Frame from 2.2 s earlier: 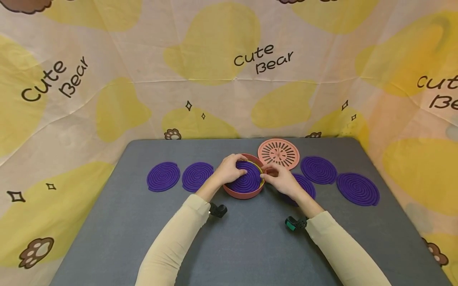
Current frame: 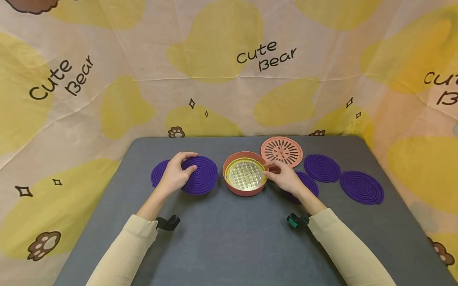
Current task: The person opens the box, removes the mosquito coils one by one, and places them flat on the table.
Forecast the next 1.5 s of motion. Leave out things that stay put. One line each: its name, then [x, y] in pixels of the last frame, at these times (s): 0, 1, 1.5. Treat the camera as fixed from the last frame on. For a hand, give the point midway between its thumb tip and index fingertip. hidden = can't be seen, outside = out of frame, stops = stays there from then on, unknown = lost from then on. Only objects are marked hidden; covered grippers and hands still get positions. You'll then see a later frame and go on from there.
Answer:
purple spiral mosquito coil: [198, 175] [172, 192] [171, 197]
left hand: [194, 161] [166, 179] [165, 184]

